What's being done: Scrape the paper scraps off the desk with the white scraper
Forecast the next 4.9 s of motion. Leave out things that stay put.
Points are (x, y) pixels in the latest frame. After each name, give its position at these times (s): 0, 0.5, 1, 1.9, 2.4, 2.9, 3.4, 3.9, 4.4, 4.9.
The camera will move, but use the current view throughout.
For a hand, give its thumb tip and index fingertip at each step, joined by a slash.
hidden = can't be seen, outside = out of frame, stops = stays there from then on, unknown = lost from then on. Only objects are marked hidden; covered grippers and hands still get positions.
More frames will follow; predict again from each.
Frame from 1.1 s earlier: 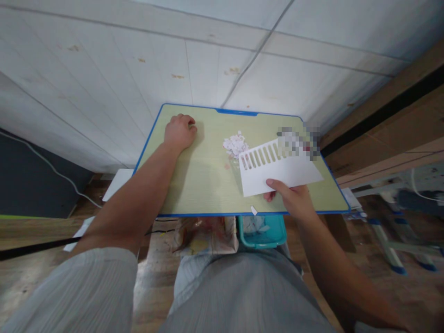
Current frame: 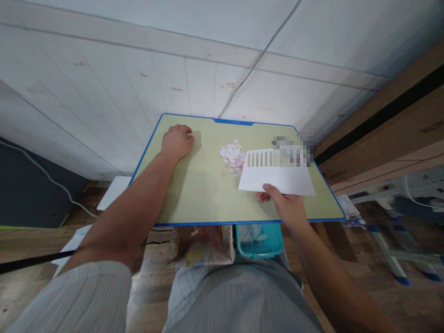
white slotted scraper: (275, 172) (255, 162) (249, 190) (282, 146) (258, 137) (243, 144) (229, 139) (254, 132) (278, 154) (288, 163)
pile of paper scraps: (233, 156) (233, 156) (233, 156) (233, 156) (227, 158) (236, 167) (235, 167) (234, 162) stops
right hand: (261, 184)/(261, 195) (242, 174)/(243, 186) (239, 207)/(249, 228) (272, 157)/(274, 157) (248, 149)/(249, 150) (235, 155)/(234, 156) (223, 150)/(221, 149) (248, 139)/(248, 137) (266, 166)/(267, 168) (273, 174)/(273, 183)

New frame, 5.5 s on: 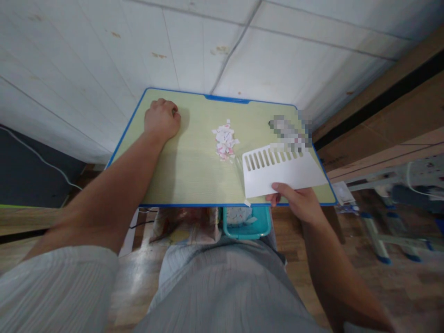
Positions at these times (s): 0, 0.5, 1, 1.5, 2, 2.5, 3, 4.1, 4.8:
white slotted scraper: (282, 170) (290, 146) (285, 148) (282, 173) (282, 171) (268, 139) (260, 134) (275, 151) (279, 169)
right hand: (267, 184)/(272, 195) (273, 162)/(275, 164) (270, 162)/(273, 171) (269, 185)/(274, 201) (270, 183)/(274, 198) (252, 152)/(253, 162) (246, 148)/(249, 156) (259, 161)/(259, 171) (267, 183)/(272, 198)

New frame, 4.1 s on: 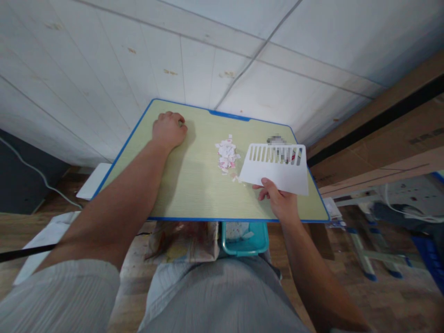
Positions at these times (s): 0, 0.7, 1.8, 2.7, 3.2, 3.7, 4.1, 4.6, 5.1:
white slotted scraper: (275, 168) (280, 186) (289, 182) (279, 175) (280, 189) (282, 180) (277, 171) (247, 183) (245, 185)
left hand: (185, 127)/(186, 122) (182, 126)/(183, 123) (183, 126)/(184, 123) (183, 127)/(184, 123) (183, 127)/(183, 123) (183, 127)/(184, 123) (183, 127)/(184, 123) (192, 127)/(189, 122) (194, 123)/(186, 121)
right hand: (261, 177)/(260, 186) (268, 198)/(272, 213) (278, 193)/(281, 204) (268, 188)/(270, 200) (271, 200)/(275, 213) (271, 190)/(273, 203) (261, 182)/(262, 193) (235, 199)/(241, 218) (234, 202)/(238, 218)

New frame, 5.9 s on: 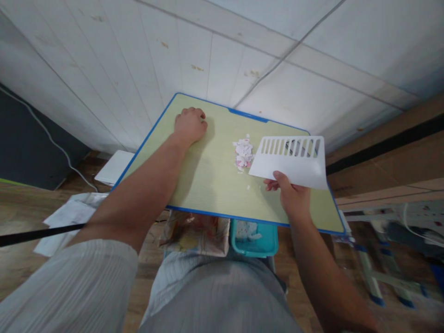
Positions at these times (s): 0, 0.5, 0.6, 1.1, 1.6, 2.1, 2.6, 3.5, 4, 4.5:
white slotted scraper: (290, 161) (274, 162) (273, 165) (267, 182) (267, 186) (272, 184) (286, 163) (280, 160) (286, 160) (293, 159)
left hand: (202, 123)/(205, 119) (205, 122)/(207, 118) (208, 121)/(207, 117) (211, 118)/(207, 115) (203, 119)/(206, 118) (209, 117)/(208, 116) (208, 120)/(210, 117) (207, 119)/(208, 116) (207, 118)/(208, 115) (207, 134)/(205, 122)
right hand: (273, 172)/(272, 180) (259, 175)/(257, 185) (257, 176)/(255, 186) (250, 195)/(253, 211) (248, 199)/(253, 219) (255, 197)/(258, 212) (269, 174)/(269, 182) (263, 172)/(262, 183) (267, 171)/(266, 178) (277, 168)/(277, 166)

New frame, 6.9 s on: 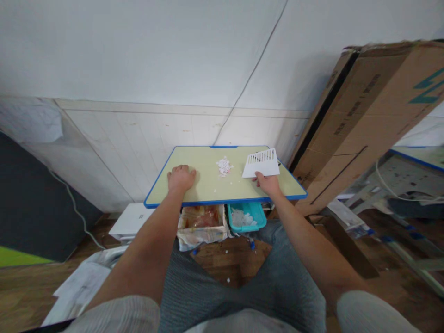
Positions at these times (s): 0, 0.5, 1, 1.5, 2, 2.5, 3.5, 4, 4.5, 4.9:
white slotted scraper: (262, 164) (265, 167) (266, 170) (249, 177) (242, 176) (240, 178) (237, 180) (239, 169) (227, 149) (236, 150)
right hand: (252, 171)/(254, 170) (254, 174)/(256, 173) (258, 178)/(259, 183) (241, 186)/(243, 193) (235, 185)/(236, 188) (235, 187)/(235, 193) (231, 189)/(233, 194) (233, 177)/(234, 180) (227, 158)/(227, 162) (233, 159)/(233, 165)

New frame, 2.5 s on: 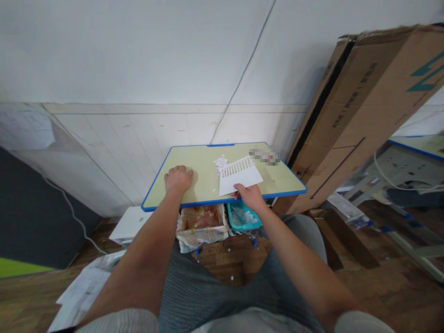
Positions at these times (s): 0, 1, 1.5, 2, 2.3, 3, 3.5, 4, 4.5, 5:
white slotted scraper: (239, 176) (235, 178) (237, 167) (224, 147) (233, 148) (241, 149) (239, 151) (235, 156) (231, 159) (223, 167)
right hand: (233, 185)/(234, 191) (229, 187)/(232, 193) (231, 175)/(232, 178) (224, 157)/(224, 160) (230, 157)/(231, 163) (235, 160)/(237, 166) (235, 162)/(238, 167) (231, 167)/(235, 173) (227, 173)/(231, 181) (223, 177)/(224, 185)

